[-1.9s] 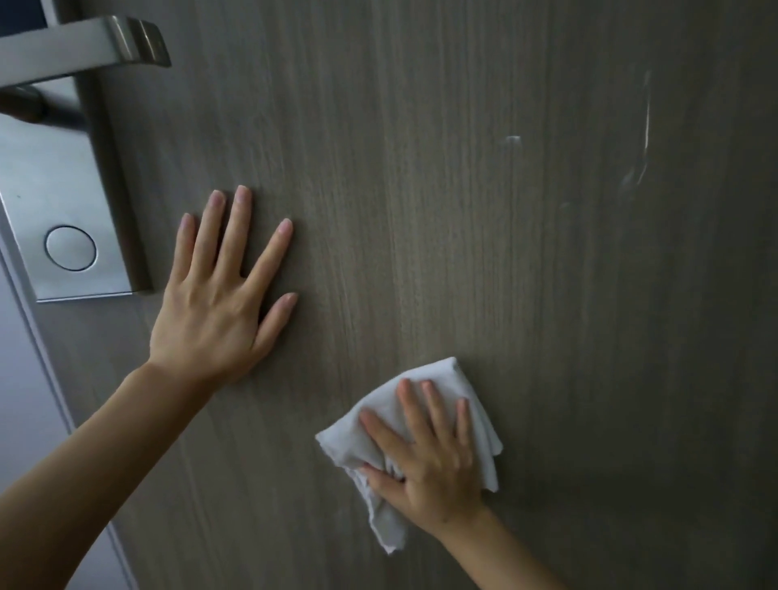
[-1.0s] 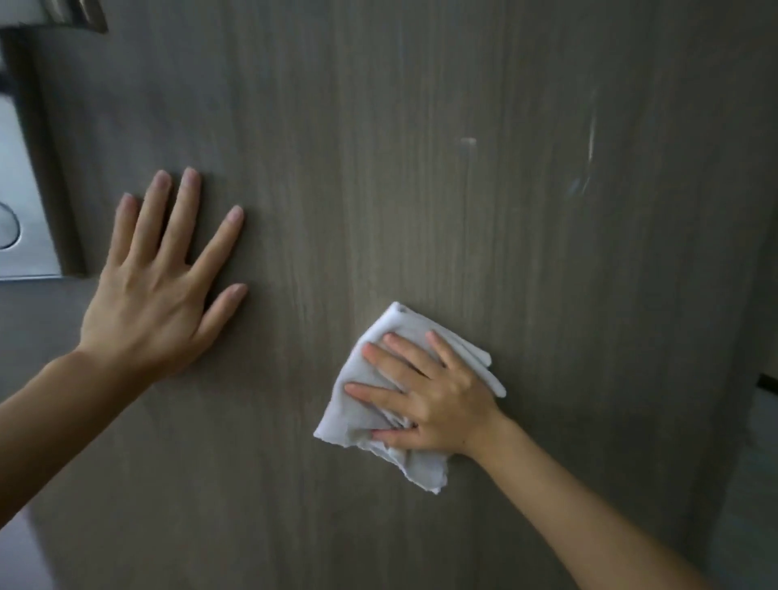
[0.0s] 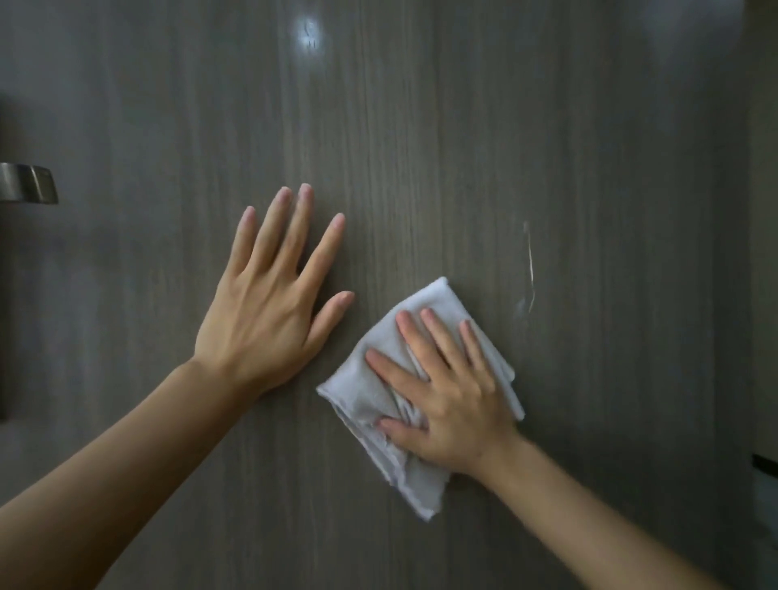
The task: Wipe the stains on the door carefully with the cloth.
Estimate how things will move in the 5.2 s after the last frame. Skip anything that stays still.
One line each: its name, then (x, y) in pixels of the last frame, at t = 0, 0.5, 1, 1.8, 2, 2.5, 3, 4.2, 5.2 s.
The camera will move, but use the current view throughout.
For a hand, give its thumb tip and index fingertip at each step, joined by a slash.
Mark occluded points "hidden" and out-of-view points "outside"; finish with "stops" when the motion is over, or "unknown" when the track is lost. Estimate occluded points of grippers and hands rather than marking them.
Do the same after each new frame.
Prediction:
white cloth: (421, 387) (532, 252) (429, 323) (538, 289) (478, 303) (372, 288) (292, 345) (313, 480) (496, 317)
left hand: (349, 283)/(332, 207) (349, 281)/(330, 209) (353, 287)/(330, 215) (349, 282)/(330, 217) (344, 278)/(322, 203) (323, 290)/(306, 203) (243, 238)/(225, 152) (332, 288)/(323, 213) (472, 308)/(461, 240)
right hand: (375, 409)/(369, 340) (500, 234)/(529, 187) (390, 354)/(371, 296) (515, 261)/(562, 238) (439, 283)/(476, 238) (330, 318)/(314, 249) (225, 367)/(232, 288) (264, 503)/(260, 430) (449, 340)/(441, 275)

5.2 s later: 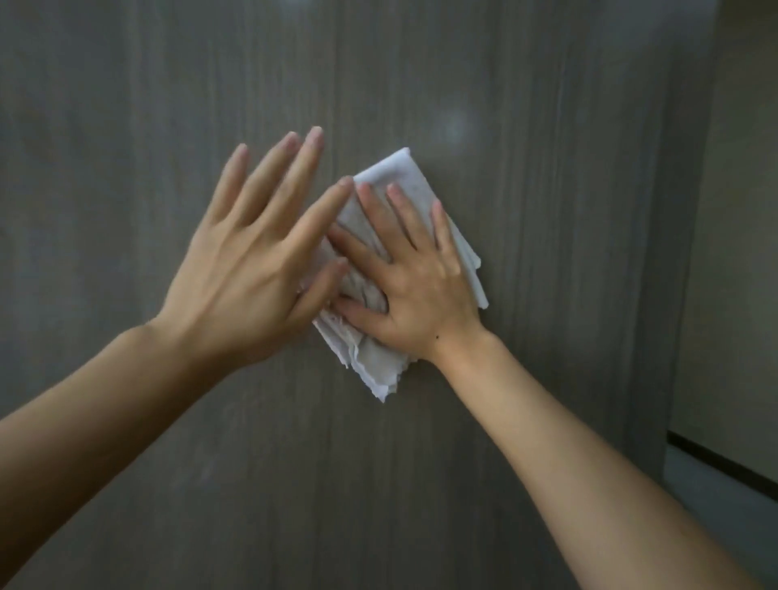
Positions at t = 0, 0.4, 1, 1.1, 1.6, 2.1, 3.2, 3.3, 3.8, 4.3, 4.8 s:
white cloth: (391, 268) (477, 154) (393, 220) (340, 275) (340, 436) (427, 280) (412, 382) (384, 451) (429, 379) (400, 507) outside
left hand: (341, 247)/(335, 166) (412, 194)/(402, 121) (298, 191)/(286, 119) (283, 202)/(267, 128) (282, 279)/(275, 217) (341, 211)/(334, 140) (349, 238)/(339, 170) (351, 242)/(342, 177) (391, 286)/(392, 226) (364, 374)/(369, 311) outside/(319, 563)
right hand: (334, 289)/(333, 215) (434, 178)/(434, 103) (329, 228)/(352, 154) (259, 290)/(282, 208) (321, 461)/(281, 415) (372, 277)/(410, 215) (358, 422)/(374, 339) (351, 501)/(342, 422) (383, 415)/(394, 337) (370, 506)/(378, 481) outside

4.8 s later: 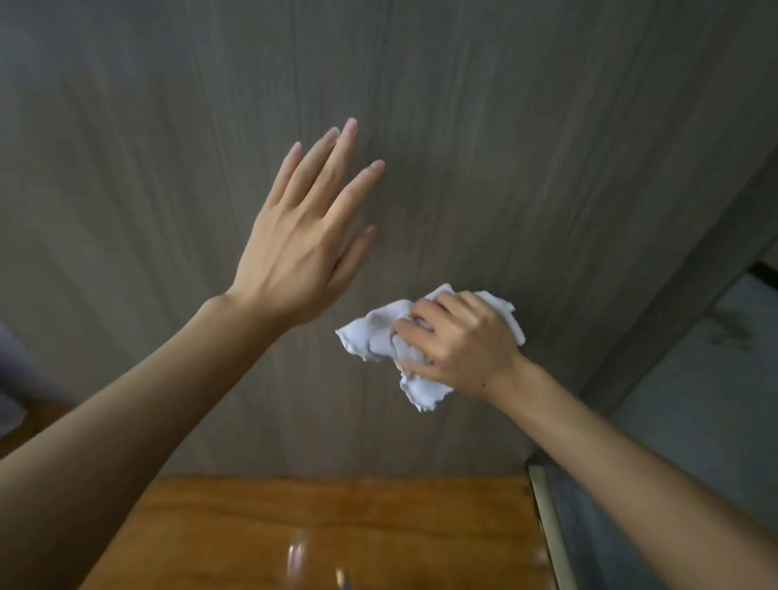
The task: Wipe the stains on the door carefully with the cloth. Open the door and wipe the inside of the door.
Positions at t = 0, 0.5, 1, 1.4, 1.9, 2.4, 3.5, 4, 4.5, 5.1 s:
white cloth: (423, 341) (403, 518) outside outside (443, 512) hidden hidden hidden hidden hidden
orange spray bottle with grey trigger head: (345, 582) (345, 582) (345, 582) outside (391, 371) hidden hidden hidden hidden hidden
grey-brown wooden door: (383, 219) (383, 219) (383, 219) (383, 219) (383, 219) (383, 219) (383, 219) outside outside outside
left hand: (365, 215)/(368, 156) (332, 502)/(326, 461) outside/(333, 565) outside/(353, 556) (395, 487)/(371, 441) unknown
right hand: (400, 325)/(412, 324) (378, 526)/(389, 504) outside/(412, 572) outside/(418, 581) (407, 487)/(429, 483) unknown

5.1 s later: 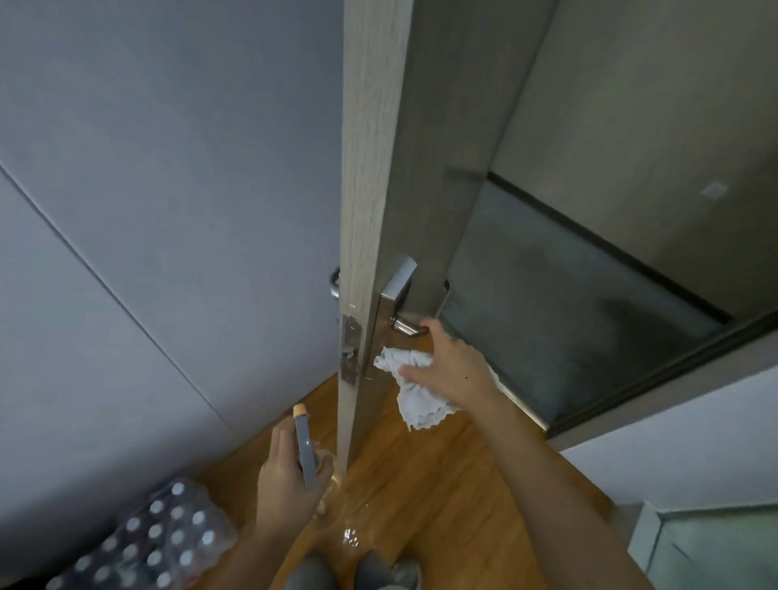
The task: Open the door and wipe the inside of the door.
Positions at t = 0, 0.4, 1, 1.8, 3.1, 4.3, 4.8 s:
white cloth: (422, 387) (533, 447) (579, 466) (640, 380) (738, 318) (732, 316) (731, 278)
orange spray bottle with grey trigger head: (314, 474) (406, 469) (502, 442) (586, 351) (679, 304) (668, 297) (652, 249)
grey-brown wooden door: (432, 170) (587, 217) (762, 255) outside outside outside outside
left hand: (331, 458)/(313, 430) (421, 459)/(410, 425) (518, 439)/(513, 404) (596, 344)/(591, 325) (684, 301)/(688, 280) (675, 297)/(675, 280) (669, 244)/(671, 222)
right hand: (400, 365)/(420, 321) (513, 410)/(553, 363) (566, 424)/(601, 381) (642, 347)/(653, 350) (735, 294)/(754, 302) (731, 292)/(756, 282) (738, 253)/(741, 267)

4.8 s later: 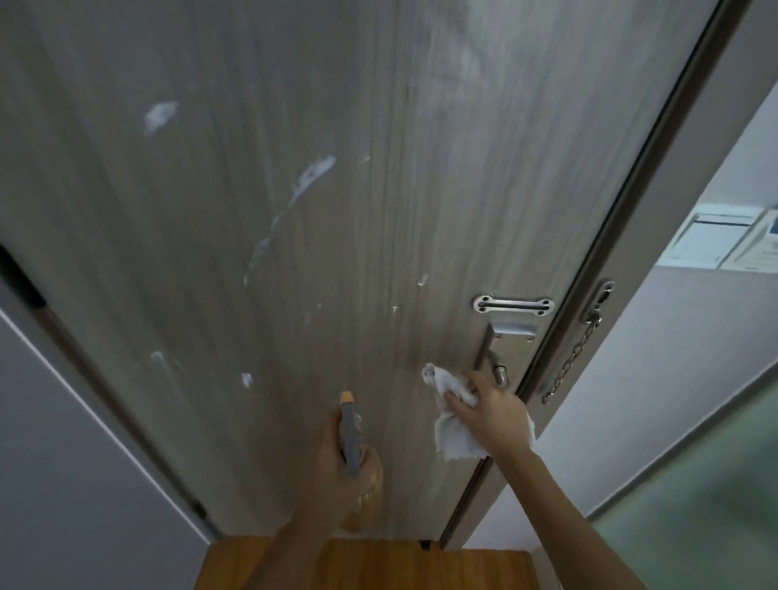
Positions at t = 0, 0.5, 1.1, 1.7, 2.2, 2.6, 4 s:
white cloth: (461, 416) (455, 424) (460, 425) (466, 424) (609, 113) (588, 94) (421, 37)
orange spray bottle with grey trigger head: (360, 474) (399, 429) (403, 407) (397, 394) (422, 288) (437, 262) (324, 300)
grey-brown wooden door: (340, 249) (343, 242) (350, 251) (319, 135) stops
left hand: (375, 445)/(357, 415) (418, 402)/(411, 372) (419, 382)/(414, 348) (405, 368)/(404, 336) (436, 263)/(439, 222) (453, 229)/(449, 199) (334, 266)/(328, 232)
right hand: (448, 390)/(460, 384) (441, 391)/(458, 386) (445, 393)/(456, 385) (449, 393)/(455, 382) (625, 89)/(647, 87) (591, 65)/(613, 57) (390, 2)/outside

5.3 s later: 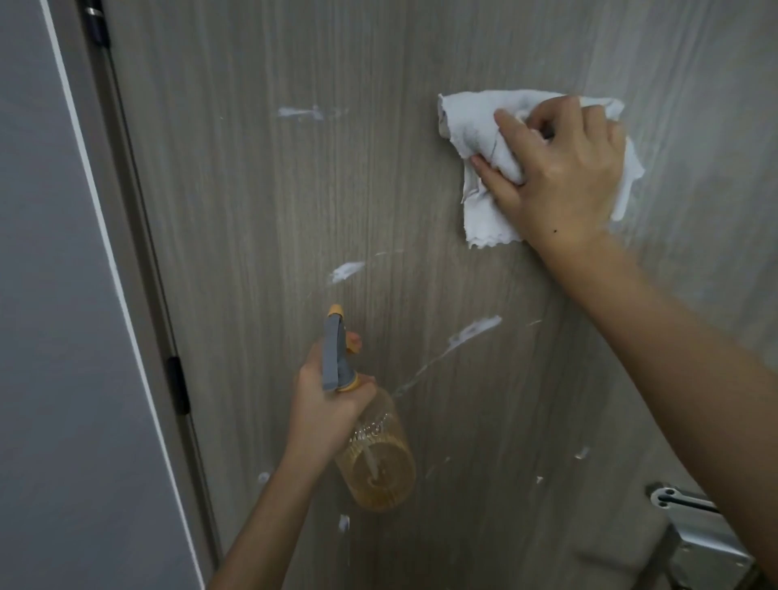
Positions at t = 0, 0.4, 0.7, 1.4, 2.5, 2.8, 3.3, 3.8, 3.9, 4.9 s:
white cloth: (523, 161) (522, 165) (507, 102) (472, 92) (599, 277) (594, 278) (607, 328) (654, 390) (653, 390) (565, 551)
orange spray bottle with grey trigger head: (365, 423) (369, 396) (356, 310) (353, 258) (388, 536) (398, 550) outside outside outside outside
left hand: (373, 380)/(362, 344) (373, 354)/(362, 324) (367, 258)/(345, 221) (356, 206)/(343, 186) (406, 493)/(392, 461) (409, 516)/(398, 488) (453, 560)/(439, 532) (461, 581)/(446, 560) (461, 587)/(447, 562) outside
right hand: (486, 136)/(517, 113) (482, 139)/(513, 113) (470, 68)/(497, 36) (427, 63)/(454, 32) (561, 259)/(587, 230) (561, 258)/(588, 231) (575, 306)/(604, 277) (617, 370)/(649, 345) (617, 369)/(648, 344) (540, 534)/(556, 500)

